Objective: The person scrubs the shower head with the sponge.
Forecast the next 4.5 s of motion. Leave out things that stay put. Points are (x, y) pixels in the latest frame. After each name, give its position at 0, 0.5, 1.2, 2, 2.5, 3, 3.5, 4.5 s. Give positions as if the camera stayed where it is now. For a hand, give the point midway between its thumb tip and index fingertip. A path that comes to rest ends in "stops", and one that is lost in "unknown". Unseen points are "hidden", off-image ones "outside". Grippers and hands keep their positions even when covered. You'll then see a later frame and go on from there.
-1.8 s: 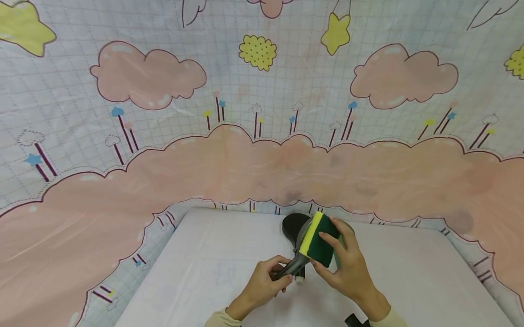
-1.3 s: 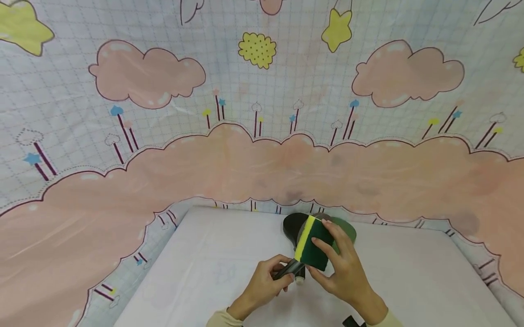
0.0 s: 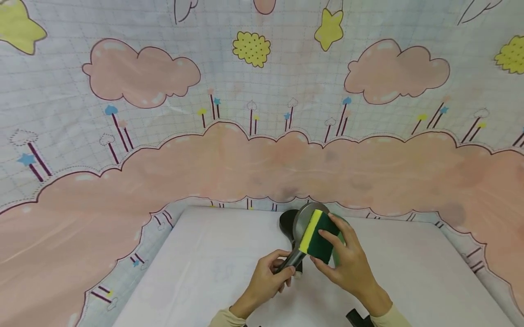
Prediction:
gray shower head: (300, 243) (297, 239) (297, 232) (293, 228) (292, 224) (289, 224) (291, 225) (294, 228)
yellow and green sponge: (319, 236) (327, 226) (320, 234) (307, 242) (302, 250) (297, 260) (301, 258) (307, 245)
left hand: (290, 262) (286, 253) (287, 241) (285, 235) (283, 231) (280, 228) (283, 232) (286, 236)
right hand: (310, 244) (319, 234) (311, 242) (298, 252) (293, 260) (287, 270) (291, 267) (298, 254)

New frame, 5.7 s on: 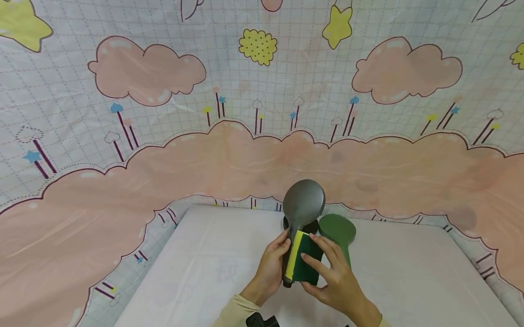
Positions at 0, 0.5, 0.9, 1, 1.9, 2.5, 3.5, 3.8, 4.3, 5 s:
gray shower head: (297, 225) (298, 230) (296, 233) (296, 233) (293, 238) (296, 241) (297, 252) (297, 253) (298, 248) (299, 247)
yellow and green sponge: (305, 258) (309, 251) (314, 248) (317, 246) (331, 238) (327, 240) (317, 238) (318, 237) (324, 236) (335, 234)
left hand: (288, 231) (289, 236) (286, 236) (285, 237) (283, 246) (289, 251) (296, 259) (292, 259) (285, 262) (281, 264)
right hand: (295, 268) (300, 262) (306, 258) (308, 257) (321, 247) (316, 248) (306, 247) (309, 246) (315, 245) (328, 235)

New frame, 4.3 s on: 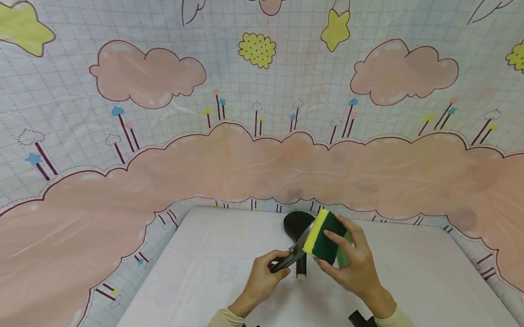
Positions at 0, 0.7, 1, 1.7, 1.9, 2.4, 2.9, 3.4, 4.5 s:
gray shower head: (299, 249) (300, 248) (300, 248) (289, 236) (283, 235) (267, 229) (264, 230) (263, 232) (265, 235)
yellow and green sponge: (324, 236) (335, 234) (332, 235) (335, 236) (343, 238) (365, 241) (376, 246) (381, 252) (384, 258)
left hand: (286, 263) (282, 265) (282, 265) (277, 254) (274, 250) (262, 237) stops
right hand: (315, 245) (328, 235) (326, 239) (329, 244) (335, 244) (356, 245) (366, 247) (371, 252) (373, 257)

